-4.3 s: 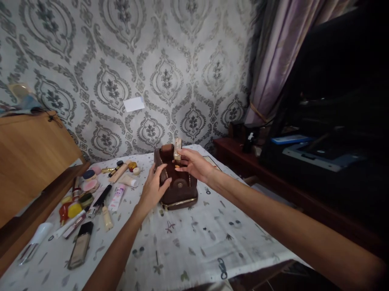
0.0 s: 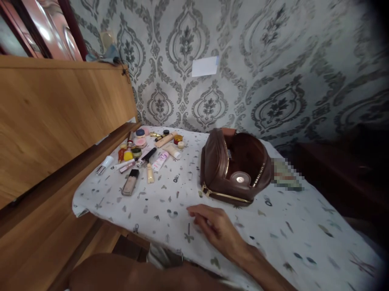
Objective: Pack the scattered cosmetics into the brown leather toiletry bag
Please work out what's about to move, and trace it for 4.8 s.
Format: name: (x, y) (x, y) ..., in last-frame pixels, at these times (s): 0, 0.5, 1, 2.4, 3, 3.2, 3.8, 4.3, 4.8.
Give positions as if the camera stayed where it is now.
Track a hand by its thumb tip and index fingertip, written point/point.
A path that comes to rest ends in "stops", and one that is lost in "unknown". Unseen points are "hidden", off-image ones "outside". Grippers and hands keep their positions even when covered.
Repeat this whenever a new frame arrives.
round pink jar with gold rim: (140, 141) (140, 141) hidden (188, 173) (187, 176) (188, 176) (186, 183) (187, 174) (196, 177)
right hand: (196, 214)/(186, 212) (173, 187)/(167, 187) (180, 182)/(172, 184) (195, 171)/(189, 169) (194, 173)/(188, 171) (194, 174)/(189, 171) (174, 193)/(188, 165) (193, 178)/(187, 170) (190, 189)/(187, 167)

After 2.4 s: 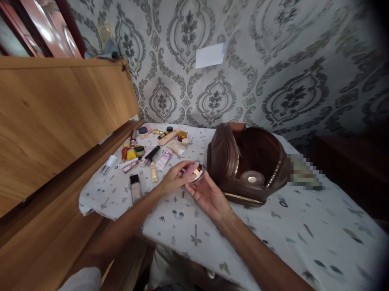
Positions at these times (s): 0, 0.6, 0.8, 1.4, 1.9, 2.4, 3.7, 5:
round pink jar with gold rim: (194, 173) (193, 176) (195, 176) (192, 184) (194, 174) (204, 179) (216, 168) (203, 170)
left hand: (195, 174)/(199, 163) (141, 185)/(138, 177) (146, 178)/(144, 169) (189, 182)/(191, 171) (189, 180)/(192, 165) (197, 178)/(204, 172) (202, 153)/(204, 152) (205, 182)/(206, 157)
right hand: (202, 171)/(195, 168) (201, 173)/(194, 171) (201, 174)/(195, 170) (180, 194)/(194, 164) (200, 179)/(193, 170) (197, 191)/(193, 167) (218, 177)/(211, 164) (213, 167)/(201, 170)

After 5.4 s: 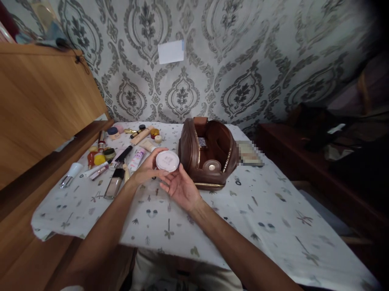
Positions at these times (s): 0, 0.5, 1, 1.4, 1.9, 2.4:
right hand: (177, 161)/(167, 165) (175, 164)/(167, 166) (170, 167)/(167, 169) (176, 163)/(167, 167) (174, 165)/(166, 165) (177, 166)/(170, 161)

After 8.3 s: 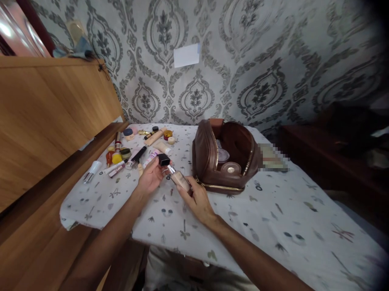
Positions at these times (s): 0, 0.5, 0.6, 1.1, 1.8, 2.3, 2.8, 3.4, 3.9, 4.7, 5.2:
foundation bottle with black cap: (179, 179) (180, 176) (180, 176) (181, 177) (180, 177) (180, 179) (181, 183) (277, 145) (249, 144) (234, 159) (234, 164)
left hand: (160, 156)/(164, 159) (173, 167)/(175, 162) (174, 168)/(176, 162) (174, 170)/(175, 163) (177, 173)/(177, 161) (181, 182)/(181, 169) (177, 178)/(183, 169) (230, 183)/(247, 167) (219, 193)/(237, 184) (220, 194)/(232, 185) (219, 196)/(231, 185)
right hand: (178, 186)/(181, 186) (180, 184)/(183, 187) (180, 185)/(182, 187) (180, 186)/(182, 187) (180, 185)/(180, 182) (177, 190)/(178, 180) (177, 190)/(179, 183) (267, 150)/(314, 108) (244, 149)/(252, 124) (237, 166)/(228, 160) (237, 167)/(228, 164)

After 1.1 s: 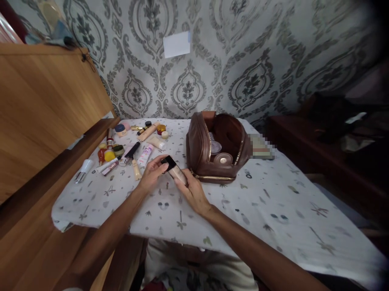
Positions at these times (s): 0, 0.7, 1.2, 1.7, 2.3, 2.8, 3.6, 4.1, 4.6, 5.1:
foundation bottle with black cap: (175, 171) (174, 170) (174, 172) (175, 176) (266, 132) (240, 134) (225, 149) (225, 154) (222, 156) (222, 155)
left hand: (168, 164)/(169, 157) (171, 166)/(171, 155) (176, 175)/(175, 162) (171, 171)/(177, 162) (222, 173)/(238, 156) (212, 183)/(229, 172) (213, 183)/(224, 174) (212, 186)/(224, 175) stops
right hand: (175, 179)/(177, 179) (175, 178)/(174, 175) (172, 183)/(172, 173) (172, 183)/(173, 176) (256, 137)/(299, 95) (234, 138)/(242, 114) (229, 156)/(219, 151) (229, 157)/(220, 155) (231, 157)/(223, 155) (229, 162)/(223, 157)

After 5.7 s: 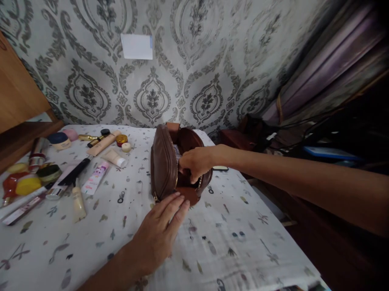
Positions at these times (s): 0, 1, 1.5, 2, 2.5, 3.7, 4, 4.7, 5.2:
foundation bottle with black cap: (186, 174) (184, 176) (184, 176) (185, 176) (186, 176) (176, 176) stops
left hand: (172, 221)/(188, 202) (174, 220)/(189, 203) (174, 219)/(192, 203) (173, 220)/(193, 203) (169, 211)/(179, 193) (168, 209)/(176, 193) stops
right hand: (195, 182)/(185, 176) (193, 181)/(182, 175) (180, 182)/(182, 181) (178, 181)/(184, 185) (190, 190)/(189, 188) (179, 187)/(173, 182) unknown

